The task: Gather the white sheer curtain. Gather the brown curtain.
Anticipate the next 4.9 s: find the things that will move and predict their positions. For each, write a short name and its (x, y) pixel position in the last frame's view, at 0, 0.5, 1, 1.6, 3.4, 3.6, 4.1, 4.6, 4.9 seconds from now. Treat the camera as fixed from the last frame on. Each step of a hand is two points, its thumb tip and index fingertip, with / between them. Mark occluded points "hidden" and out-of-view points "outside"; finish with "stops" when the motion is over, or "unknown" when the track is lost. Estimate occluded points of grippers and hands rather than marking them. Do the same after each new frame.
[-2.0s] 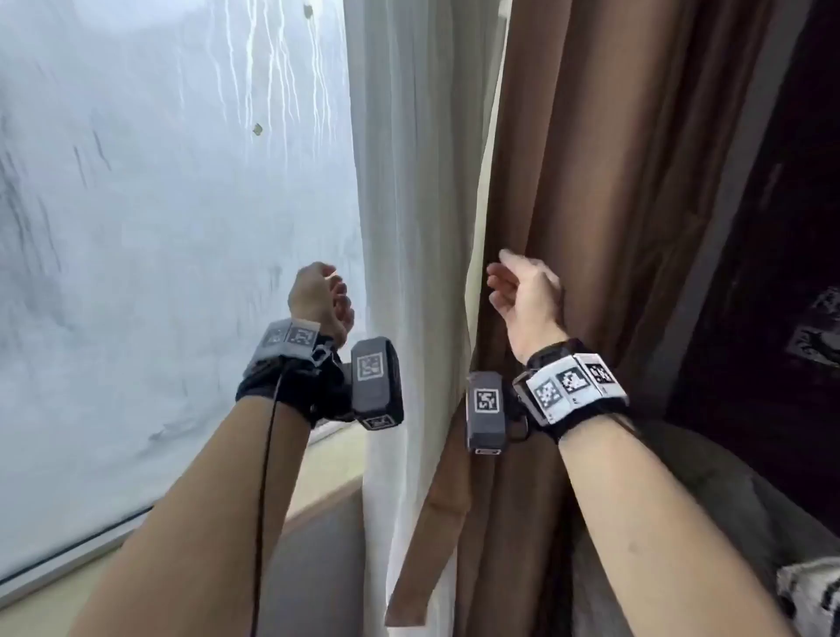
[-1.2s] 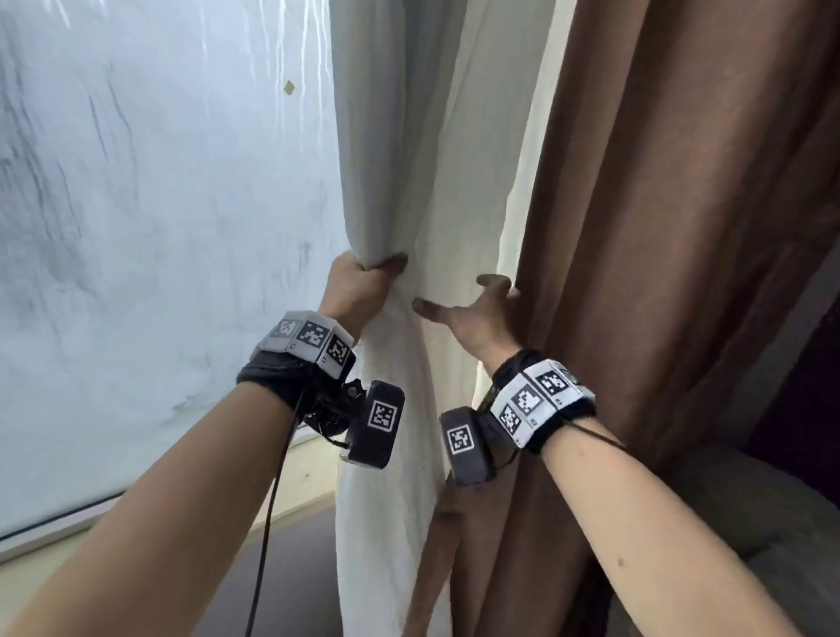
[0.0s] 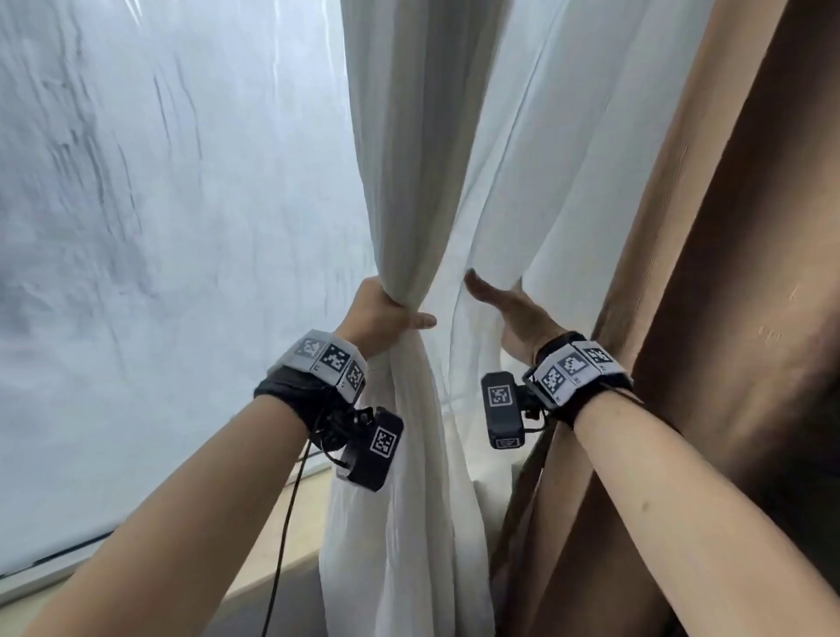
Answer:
white sheer curtain: (413, 263) (453, 257) (392, 271) (405, 284) (469, 297) (478, 313) (477, 307) (545, 334) (546, 336)
brown curtain: (709, 302) (709, 302) (709, 302) (709, 302) (709, 302) (709, 302) (733, 318) (766, 340) (820, 357)
left hand: (436, 320)/(421, 299) (463, 314)/(456, 289) (405, 305)/(407, 303) (419, 325)/(410, 314) (488, 341)/(484, 326) (476, 348)/(464, 341) (483, 351)/(472, 344) (544, 383)/(540, 377) (542, 365)/(527, 357)
right hand: (450, 272)/(490, 267) (409, 280)/(433, 268) (456, 257)/(531, 262) (443, 268)/(475, 264) (428, 299)/(431, 310) (522, 291)/(542, 296) (674, 336)/(671, 332) (646, 372)/(734, 348) (722, 402)/(791, 373)

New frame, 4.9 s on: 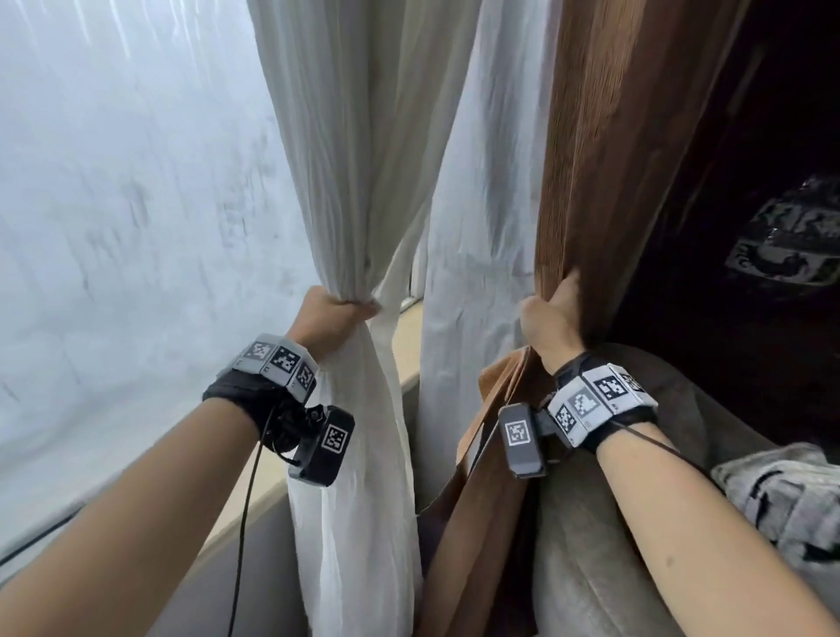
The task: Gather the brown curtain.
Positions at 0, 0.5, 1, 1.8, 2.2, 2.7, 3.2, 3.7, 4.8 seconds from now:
white sheer curtain: (361, 269) (438, 261) (442, 240) (423, 249) (403, 255) (392, 258) (325, 252) (343, 262) (368, 234)
brown curtain: (584, 250) (593, 265) (630, 272) (699, 279) (730, 288) (749, 314) (754, 318) (702, 315) (585, 248)
left hand: (380, 305)/(366, 300) (473, 280)/(452, 291) (482, 282)/(473, 275) (469, 291)/(467, 277) (455, 313)/(446, 297) (466, 303)/(436, 280) (386, 304)/(378, 282) (403, 320)/(403, 303) (407, 278)/(402, 264)
right hand: (527, 303)/(569, 268) (505, 313)/(497, 283) (469, 335)/(456, 306) (528, 276)/(582, 251) (490, 284)/(494, 288) (410, 335)/(390, 330) (434, 286)/(464, 262) (411, 296)/(412, 283) (488, 261)/(563, 241)

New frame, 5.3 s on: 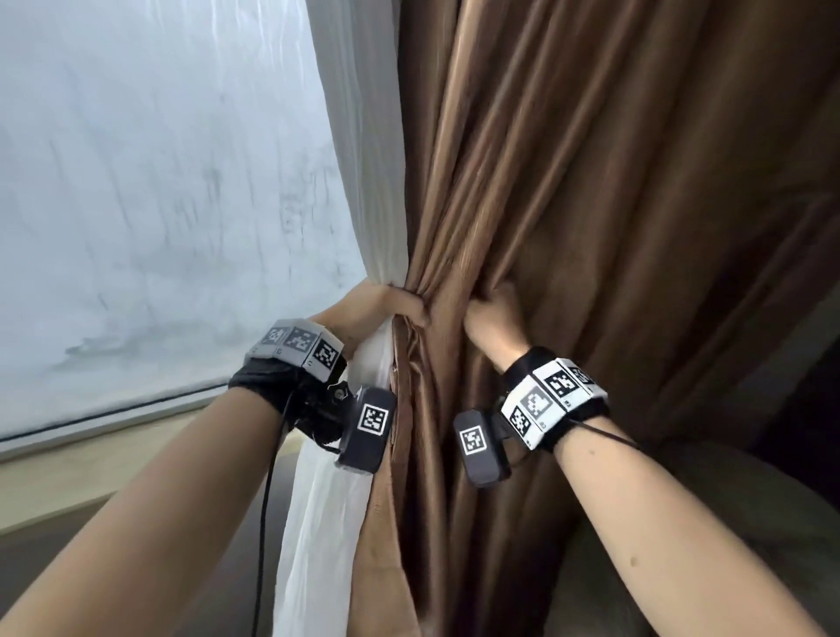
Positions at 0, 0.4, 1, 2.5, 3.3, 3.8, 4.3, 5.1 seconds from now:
white sheer curtain: (383, 247) (414, 251) (394, 244) (440, 260) (377, 211) (387, 223) (397, 230) (417, 229)
brown curtain: (512, 269) (532, 274) (562, 267) (559, 292) (530, 266) (525, 275) (523, 275) (535, 281)
left hand: (427, 325)/(437, 306) (487, 312)/(470, 276) (442, 293)/(437, 277) (494, 277)/(453, 345) (438, 292)/(423, 275) (452, 307)/(443, 288) (469, 328)/(461, 309) (482, 322)/(483, 301)
right hand: (464, 296)/(458, 301) (437, 309)/(418, 300) (549, 283)/(622, 264) (402, 362)/(407, 341) (511, 303)/(541, 303) (487, 310)/(491, 298) (471, 308)/(463, 295) (449, 312)/(442, 319)

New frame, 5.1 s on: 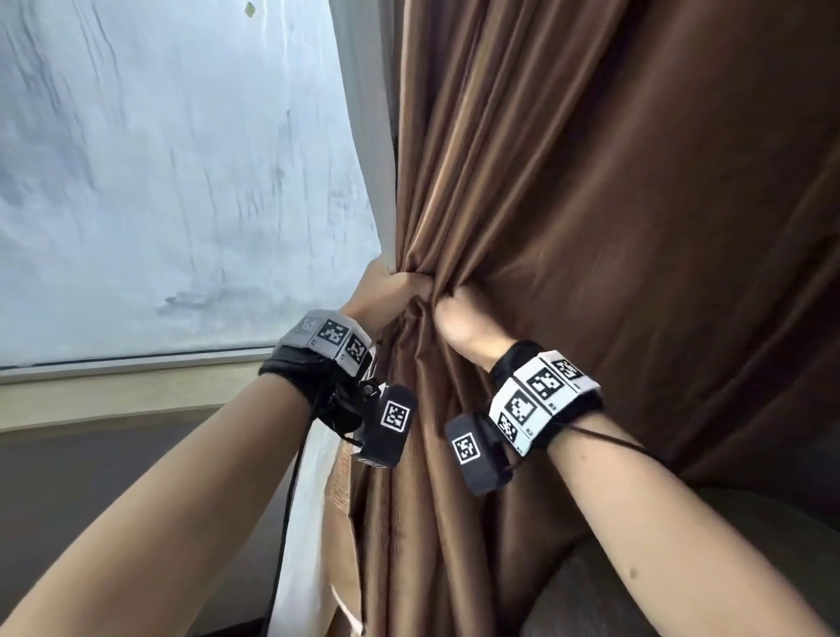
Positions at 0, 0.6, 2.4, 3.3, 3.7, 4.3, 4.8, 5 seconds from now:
white sheer curtain: (382, 210) (379, 211) (383, 213) (309, 191) (331, 194) (384, 205) stops
brown curtain: (505, 269) (510, 256) (508, 272) (419, 249) (452, 246) (490, 249) (497, 258) (502, 260)
left hand: (434, 296)/(443, 279) (425, 268)/(405, 255) (455, 278)/(433, 264) (384, 280)/(387, 259) (399, 271)/(392, 251) (431, 279)/(422, 250) (475, 269)/(422, 239) (447, 263)/(408, 248)
right hand: (428, 292)/(428, 300) (451, 296)/(469, 284) (410, 328)/(415, 309) (434, 244)/(416, 255) (458, 250)/(467, 250) (441, 278)/(441, 275) (420, 300)/(411, 278) (423, 306)/(419, 275)

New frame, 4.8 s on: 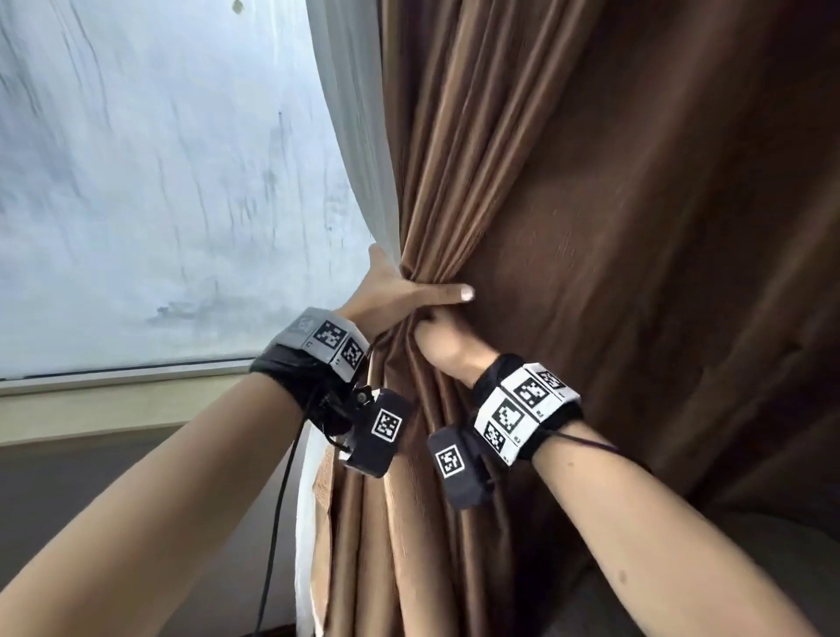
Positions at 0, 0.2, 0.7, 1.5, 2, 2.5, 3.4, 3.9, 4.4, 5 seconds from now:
white sheer curtain: (379, 210) (378, 211) (315, 190) (342, 197) (353, 201) (379, 204) (339, 192) (350, 200) (379, 210) (372, 199)
brown curtain: (499, 269) (504, 270) (482, 256) (478, 257) (482, 264) (503, 262) (497, 266) (490, 266) (502, 267) (508, 267)
left hand: (474, 283)/(419, 248) (444, 274)/(404, 257) (391, 272)/(380, 248) (416, 304)/(422, 275) (418, 285)/(419, 253) (455, 280)/(452, 269) (414, 273)/(402, 240) (419, 294)/(423, 266) (435, 282)/(430, 255) (421, 263)/(402, 241)
right hand: (416, 315)/(406, 289) (419, 321)/(416, 286) (502, 274)/(608, 285) (460, 287)/(440, 285) (505, 279)/(503, 255) (444, 297)/(444, 291) (535, 289)/(622, 309) (457, 292)/(451, 295) (452, 311)/(455, 318) (481, 321)/(480, 290)

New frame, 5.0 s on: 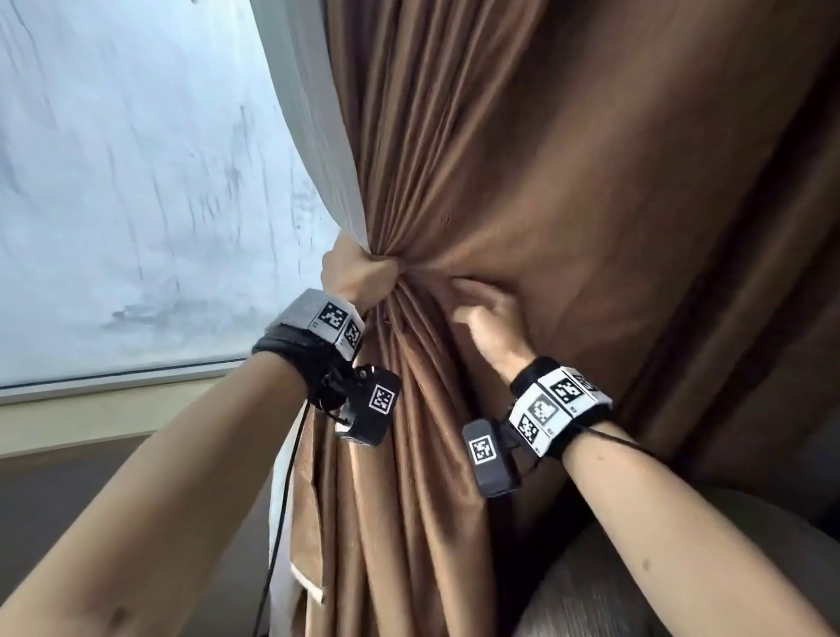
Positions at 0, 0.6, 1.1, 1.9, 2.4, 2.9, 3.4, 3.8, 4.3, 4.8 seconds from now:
white sheer curtain: (343, 197) (315, 192) (319, 195) (340, 199) (355, 200) (320, 194) (325, 186) (328, 193) (337, 198) (357, 197)
brown curtain: (479, 263) (479, 264) (471, 265) (477, 258) (486, 260) (473, 252) (465, 254) (453, 252) (461, 248) (475, 254)
left hand: (394, 260)/(374, 239) (391, 269)/(382, 239) (388, 268)/(381, 246) (411, 270)/(405, 247) (438, 253)/(412, 231) (388, 253)/(367, 234) (407, 286)/(405, 263) (403, 291)/(411, 272) (411, 278)/(402, 252) (437, 249)/(398, 226)
right hand: (454, 316)/(452, 286) (519, 288)/(541, 302) (531, 302)/(531, 308) (440, 291)/(437, 283) (385, 308)/(399, 282) (419, 300)/(417, 281) (486, 281)/(521, 284) (419, 285)/(412, 283) (462, 266)/(471, 267) (422, 323)/(412, 272)

